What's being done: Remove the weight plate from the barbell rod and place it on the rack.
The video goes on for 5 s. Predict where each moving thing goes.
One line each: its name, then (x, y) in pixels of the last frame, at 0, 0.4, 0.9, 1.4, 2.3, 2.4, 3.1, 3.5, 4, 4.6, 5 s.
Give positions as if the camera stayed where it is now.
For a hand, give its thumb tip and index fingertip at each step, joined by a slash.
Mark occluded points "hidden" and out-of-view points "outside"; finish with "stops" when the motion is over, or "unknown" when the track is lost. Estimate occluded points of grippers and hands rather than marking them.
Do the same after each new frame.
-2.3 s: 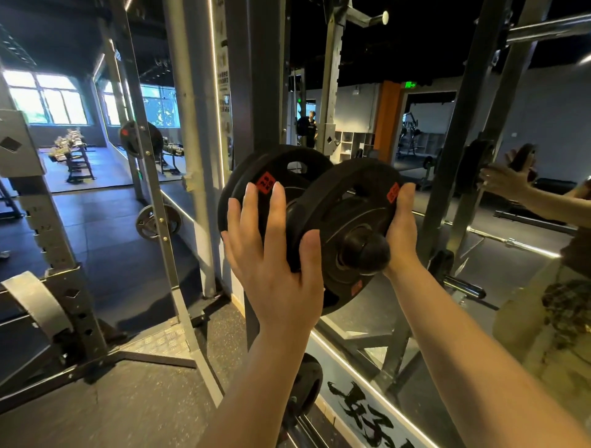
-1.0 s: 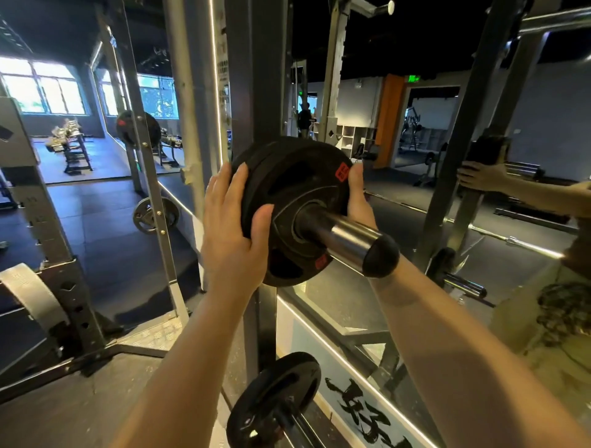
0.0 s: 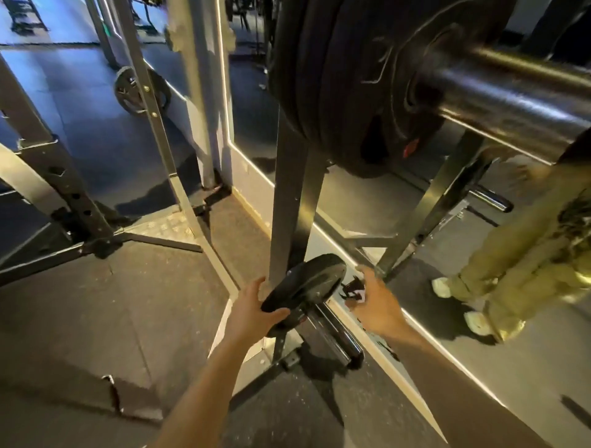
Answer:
black weight plate with grip holes: (304, 292) (303, 282) (294, 289) (287, 295) (300, 291) (299, 290) (297, 298) (303, 297) stops
left hand: (289, 309)/(265, 277) (297, 297)/(288, 287) (294, 304)/(285, 292) (279, 324)/(271, 306) (280, 312)/(275, 297) (285, 312)/(279, 292) (283, 330)/(277, 307) (296, 310)/(290, 298) (287, 331)/(279, 316) (300, 317)/(294, 304) (294, 326)/(288, 307)
right hand: (343, 301)/(351, 270) (325, 279)/(308, 251) (312, 276)/(303, 257) (311, 279)/(305, 261) (321, 281)/(316, 262) (322, 278)/(317, 262) (327, 281)/(320, 260) (313, 296)/(304, 267) (331, 287)/(322, 260) (311, 303)/(298, 274) (324, 296)/(318, 271)

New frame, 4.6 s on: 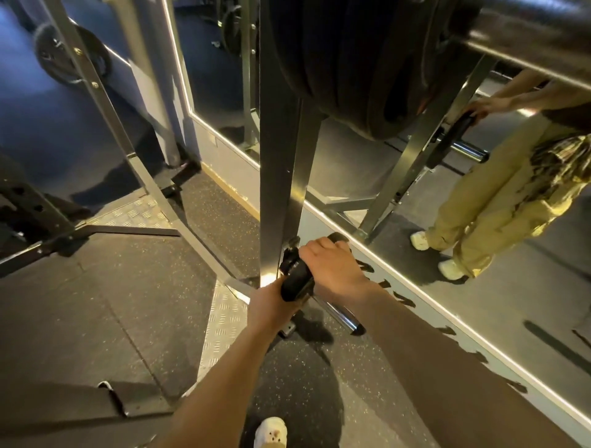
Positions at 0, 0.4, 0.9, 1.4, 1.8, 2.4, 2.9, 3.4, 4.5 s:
black weight plate with grip holes: (303, 277) (305, 276) (307, 274) (303, 280) (311, 277) (307, 285) (317, 278) (317, 277) (314, 292)
left hand: (303, 297)/(294, 284) (297, 306)/(287, 287) (305, 289)/(294, 283) (298, 315)/(273, 292) (313, 288)/(302, 269) (301, 314)/(278, 284) (302, 304)/(294, 288) (318, 301)/(296, 270) (311, 317)/(300, 302)
right hand: (314, 281)/(296, 253) (325, 272)/(316, 247) (321, 270)/(306, 245) (332, 263)/(321, 249) (331, 265)/(318, 248) (340, 269)/(326, 242) (349, 265)/(330, 228) (341, 262)/(335, 249) (322, 288)/(307, 274)

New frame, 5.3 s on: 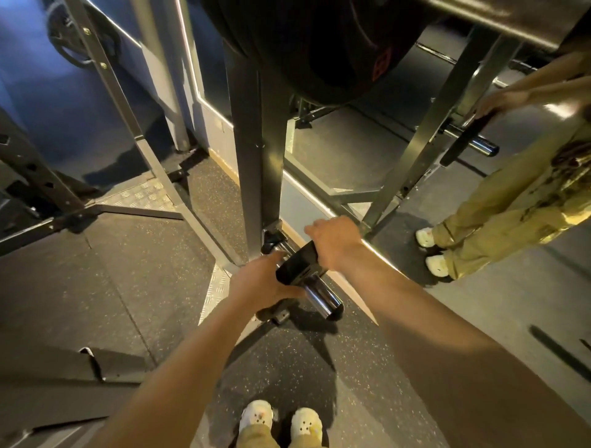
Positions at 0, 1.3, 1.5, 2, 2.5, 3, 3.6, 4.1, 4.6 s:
black weight plate with grip holes: (299, 266) (300, 280) (300, 282) (304, 276) (306, 282) (297, 296) (316, 280) (333, 300) (361, 385)
left hand: (303, 289)/(287, 257) (288, 297)/(281, 276) (282, 313)/(274, 291) (298, 300)/(290, 275) (296, 319)/(281, 295) (297, 319)/(281, 305) (288, 314)/(283, 294) (304, 337)/(298, 316) (327, 404)/(333, 384)
right hand: (321, 250)/(310, 234) (311, 268)/(297, 251) (324, 272)/(307, 234) (330, 262)/(319, 240) (339, 261)/(329, 248) (325, 268)/(312, 246) (350, 260)/(341, 248) (358, 277)/(360, 268) (386, 363)/(386, 361)

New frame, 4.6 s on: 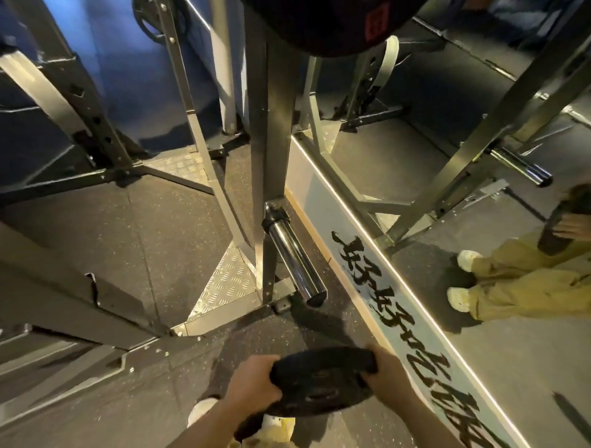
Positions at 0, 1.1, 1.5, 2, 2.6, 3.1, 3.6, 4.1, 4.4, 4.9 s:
black weight plate with grip holes: (322, 381) outside hidden hidden hidden hidden hidden hidden hidden hidden
right hand: (355, 368)/(355, 365) outside unknown

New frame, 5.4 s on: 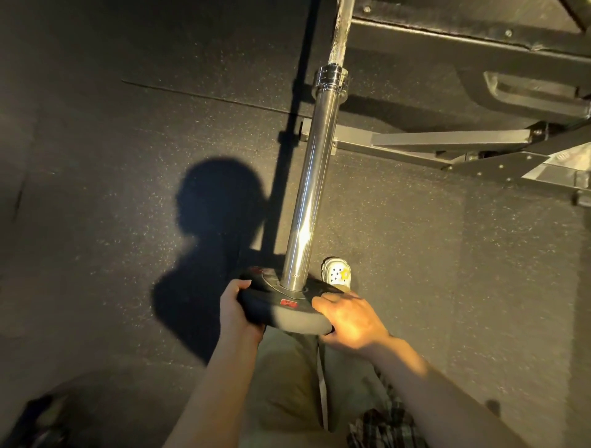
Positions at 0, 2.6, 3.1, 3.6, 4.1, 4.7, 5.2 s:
black weight plate with grip holes: (288, 303) (353, 66) (376, 49) (461, 80) hidden hidden hidden
left hand: (257, 282)/(260, 278) (289, 57)/(286, 81) (353, 71)/(321, 58) outside unknown
right hand: (316, 327)/(315, 306) (377, 82)/(371, 105) (458, 81)/(432, 97) outside unknown

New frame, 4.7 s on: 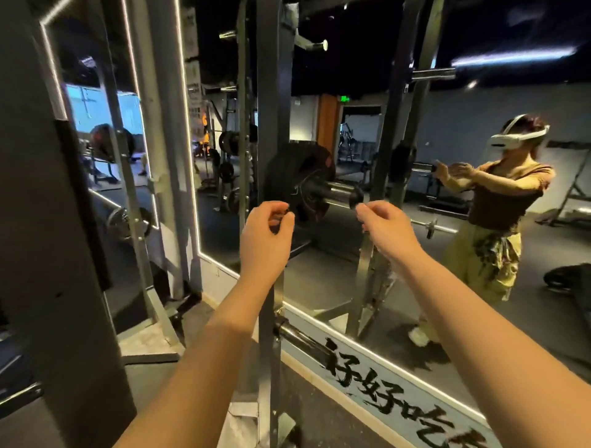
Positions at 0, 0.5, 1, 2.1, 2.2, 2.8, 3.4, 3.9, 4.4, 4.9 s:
left hand: (290, 212)/(288, 203) (304, 166)/(294, 145) (302, 166)/(291, 149) (309, 163)/(296, 149) (307, 162)/(295, 149) (307, 161)/(294, 146) (311, 164)/(298, 144) (311, 167)/(298, 149) (308, 174)/(298, 153) (305, 177)/(298, 156)
right hand: (358, 203)/(354, 208) (344, 139)/(349, 134) (317, 152)/(317, 143) (312, 138)/(319, 148) (311, 138)/(319, 147) (313, 135)/(322, 150) (319, 135)/(321, 152) (316, 134)/(323, 148) (313, 133)/(317, 148) (321, 127)/(317, 151)

